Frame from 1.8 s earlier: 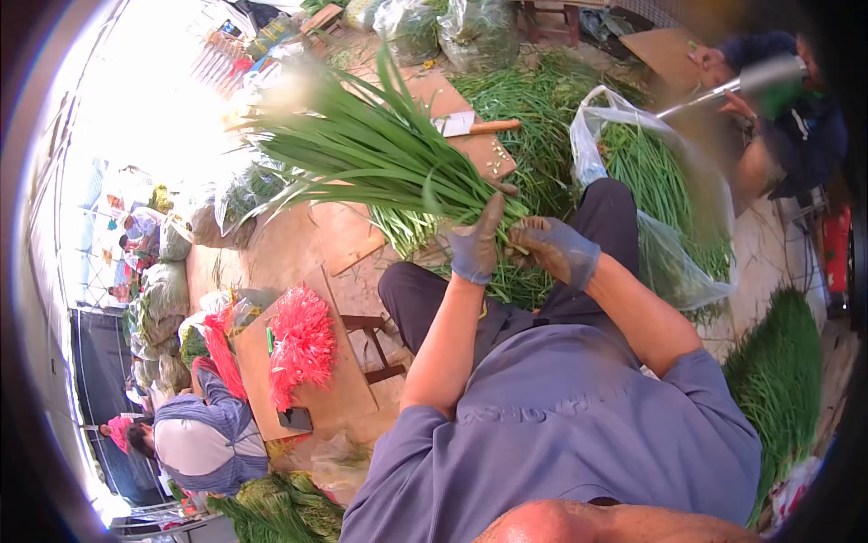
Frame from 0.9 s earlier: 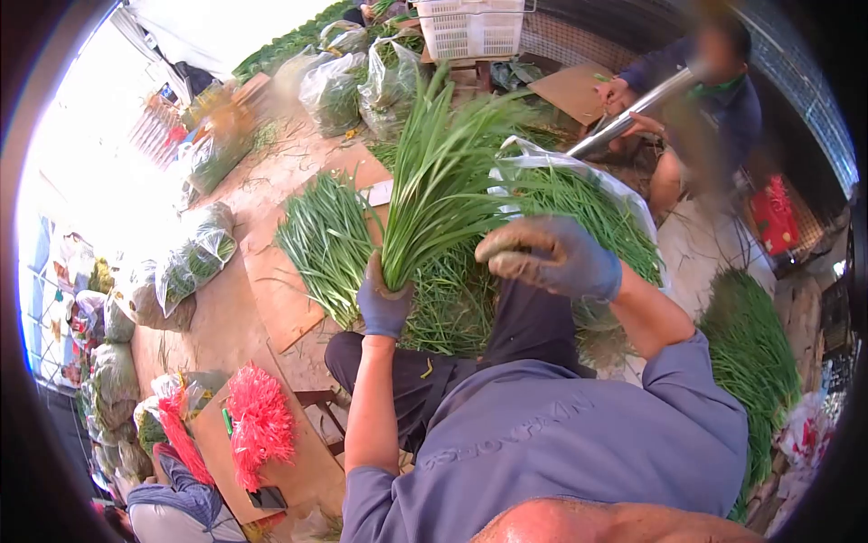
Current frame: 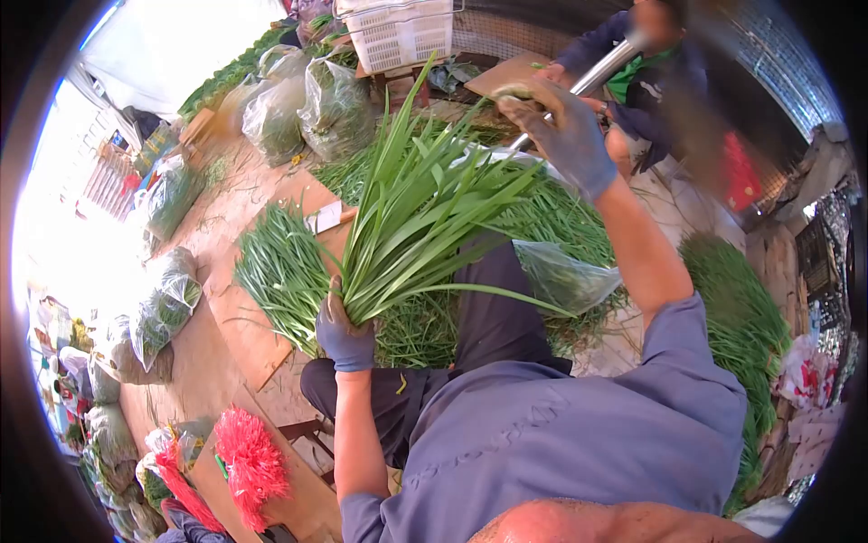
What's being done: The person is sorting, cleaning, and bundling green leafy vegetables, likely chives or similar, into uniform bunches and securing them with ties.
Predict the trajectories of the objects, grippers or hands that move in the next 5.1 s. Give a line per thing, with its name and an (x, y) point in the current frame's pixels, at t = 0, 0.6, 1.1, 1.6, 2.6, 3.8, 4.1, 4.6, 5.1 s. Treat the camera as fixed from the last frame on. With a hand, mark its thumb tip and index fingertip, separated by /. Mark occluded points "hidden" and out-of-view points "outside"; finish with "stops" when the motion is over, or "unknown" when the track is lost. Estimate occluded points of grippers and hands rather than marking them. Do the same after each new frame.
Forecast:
bunch of green chives: (407, 224) (413, 240) (306, 291) (335, 263) (351, 266) (290, 285) (285, 282) (285, 282) (263, 277)
left hand: (372, 300)/(334, 276) (370, 310)/(342, 281) (356, 324)/(348, 297) (383, 322)/(384, 305) (357, 301)/(368, 293) (272, 321)/(269, 317) (271, 322)/(268, 317) (265, 316)/(260, 324) (293, 294)/(263, 293)
right hand: (508, 110)/(503, 100) (471, 133)/(470, 128) (481, 188)/(482, 193) (361, 289)/(358, 266) (372, 258)/(362, 260) (359, 382)/(359, 384) (315, 358)/(313, 355) (316, 323)/(319, 319) (255, 275)/(252, 270)

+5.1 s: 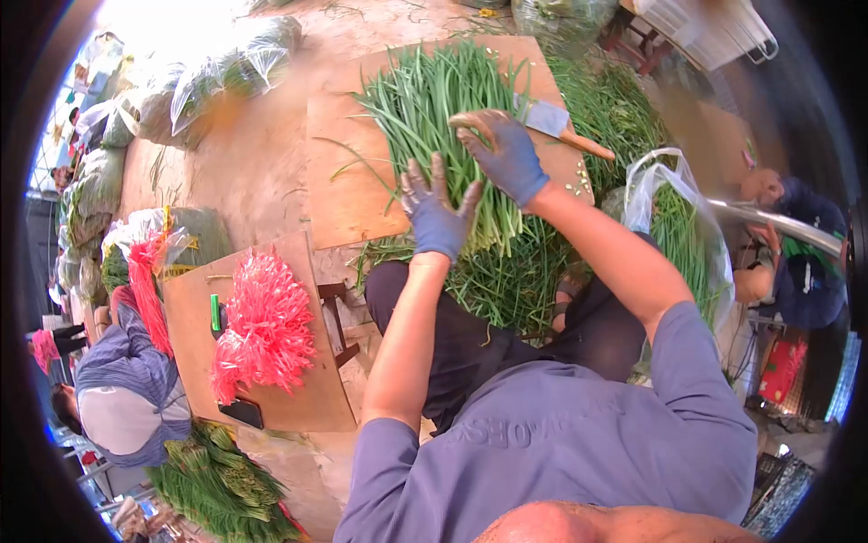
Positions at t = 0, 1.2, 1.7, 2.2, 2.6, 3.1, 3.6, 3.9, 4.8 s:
bunch of green chives: (445, 133) hidden hidden hidden hidden (441, 137) (455, 155) (455, 155) (456, 147)
right hand: (461, 138)/(456, 124) (419, 84)/(420, 105) (398, 103)/(398, 101) (401, 106)/(402, 99) (415, 115)/(406, 112) (395, 79)/(404, 81) (548, 310)/(548, 301) (490, 352)/(476, 329) (503, 183)/(527, 170)

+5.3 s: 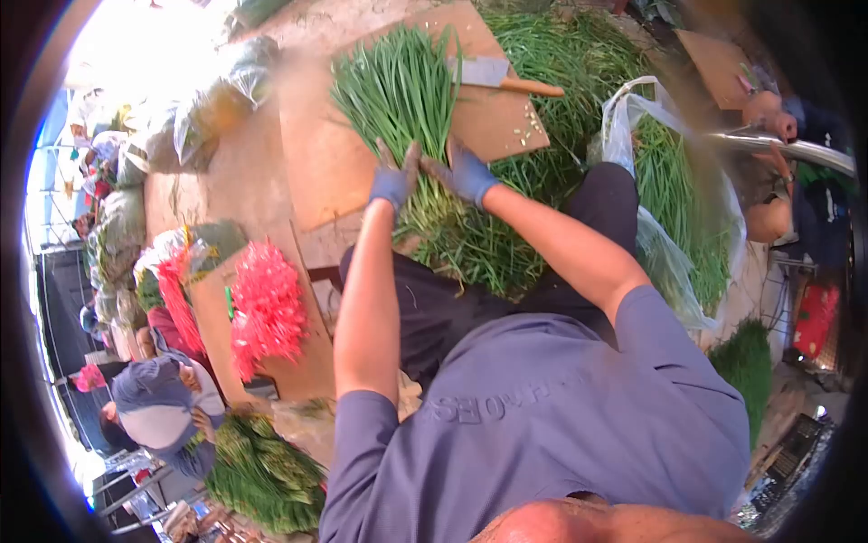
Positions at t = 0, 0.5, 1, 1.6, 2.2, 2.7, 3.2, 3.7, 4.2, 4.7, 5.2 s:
red plastic tie: hidden hidden hidden hidden hidden hidden hidden hidden (267, 266) (355, 325) (417, 296)
left hand: (418, 154)/(377, 141) (344, 174)/(352, 172) (393, 232)/(383, 218) (348, 189)/(347, 193) (393, 315)/(390, 286) (281, 368)/(276, 359) (263, 354)/(248, 347) (259, 329)/(242, 320) (261, 327)/(245, 319) (359, 331)/(356, 306) (429, 309)/(433, 309)
right hand: (420, 162)/(450, 127) (463, 294)/(456, 282) (393, 281)/(395, 269) (397, 206)/(374, 189) (383, 207)/(370, 191) (290, 294)/(277, 284) (270, 300)/(270, 297) (272, 305)/(274, 294) (277, 258)/(280, 254) (363, 318)/(375, 302) (431, 294)/(417, 288)

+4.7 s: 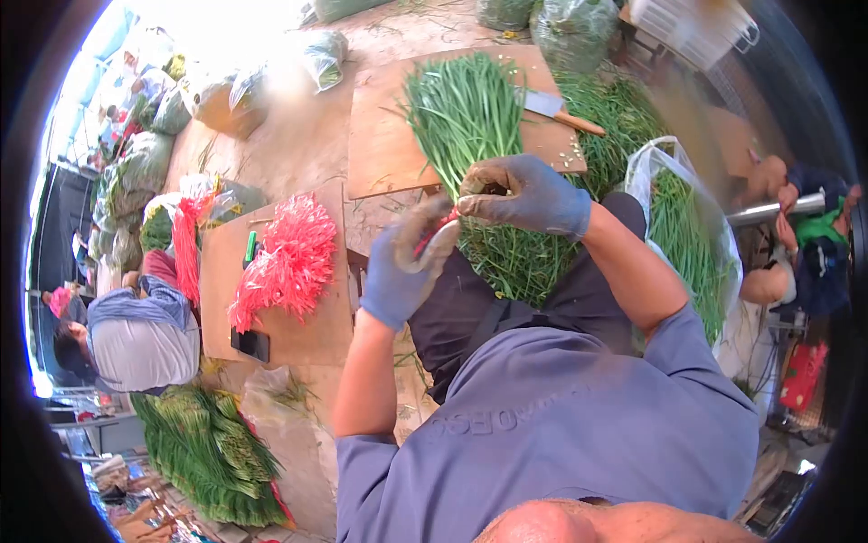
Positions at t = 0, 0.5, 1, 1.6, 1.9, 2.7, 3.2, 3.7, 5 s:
red plastic tie: (445, 221) (498, 218) (517, 255) (538, 312) (526, 304) (529, 170) (525, 156) (533, 140) hidden
left hand: (450, 224)/(448, 208) (503, 235)/(502, 241) (488, 230)/(488, 222) (500, 233)/(497, 238) (485, 242)/(486, 244) (430, 189)/(429, 192) (429, 163)/(422, 171) (431, 150)/(428, 153) (432, 148)/(437, 150)
right hand: (463, 207)/(468, 207) (516, 211)/(502, 209) (518, 221)/(515, 218) (512, 248)/(515, 236) (505, 254)/(504, 244) (536, 165)/(540, 165) (529, 151)/(528, 154) (540, 135)/(539, 136) (435, 136)/(434, 133)

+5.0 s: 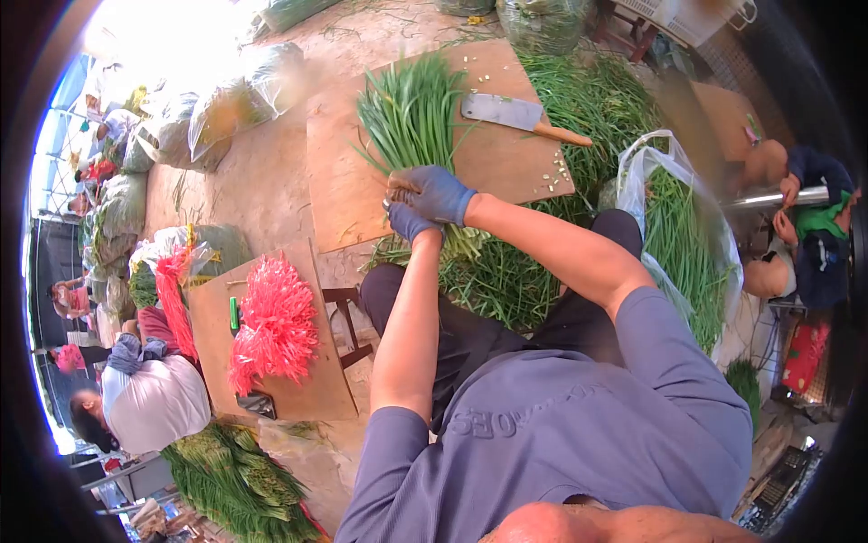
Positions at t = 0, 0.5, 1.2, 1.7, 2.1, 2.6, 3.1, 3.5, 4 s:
bunch of green chives: (418, 140) (428, 150) (428, 151) (428, 152) (429, 155) (426, 150) stops
red plastic tie: hidden (409, 194) (415, 196) (419, 194) (418, 194) (423, 181) (426, 181) (429, 183) (440, 185)
left hand: (398, 187)/(404, 186) (397, 200)/(397, 200) (405, 204)/(392, 197) (397, 198)/(396, 193) (394, 196)/(399, 194) (396, 181)/(395, 185) (403, 174)/(402, 175) (441, 191)/(400, 183) (453, 198)/(399, 182)
right hand: (393, 196)/(393, 188) (404, 203)/(405, 195) (410, 204)/(416, 200) (407, 201)/(411, 197) (404, 202)/(409, 198) (408, 189)/(414, 176) (415, 180)/(420, 175) (421, 169)/(418, 172) (448, 168)/(445, 175)

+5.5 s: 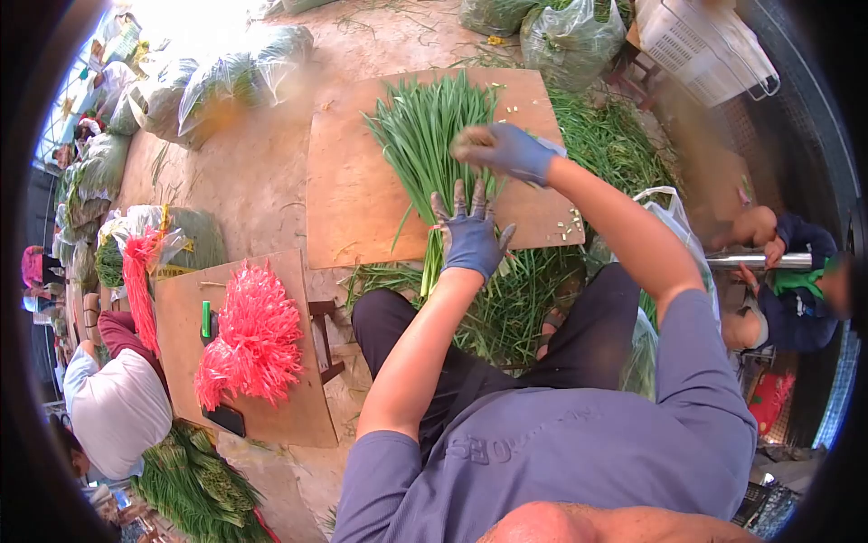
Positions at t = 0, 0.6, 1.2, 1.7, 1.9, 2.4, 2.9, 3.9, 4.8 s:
bunch of green chives: (438, 152) (436, 151) (441, 151) (440, 153) (438, 153) (436, 153) (435, 153) (440, 154) (450, 119)
red plastic tie: hidden hidden hidden hidden hidden (435, 230) (435, 230) hidden (472, 222)
right hand: (460, 154)/(459, 158) (436, 134)/(453, 101) (456, 114)/(450, 101) (446, 108)/(444, 98) (442, 114)/(446, 106) (436, 140)/(450, 130) (441, 142)/(457, 127) (529, 117)/(512, 124) (464, 178)/(490, 138)

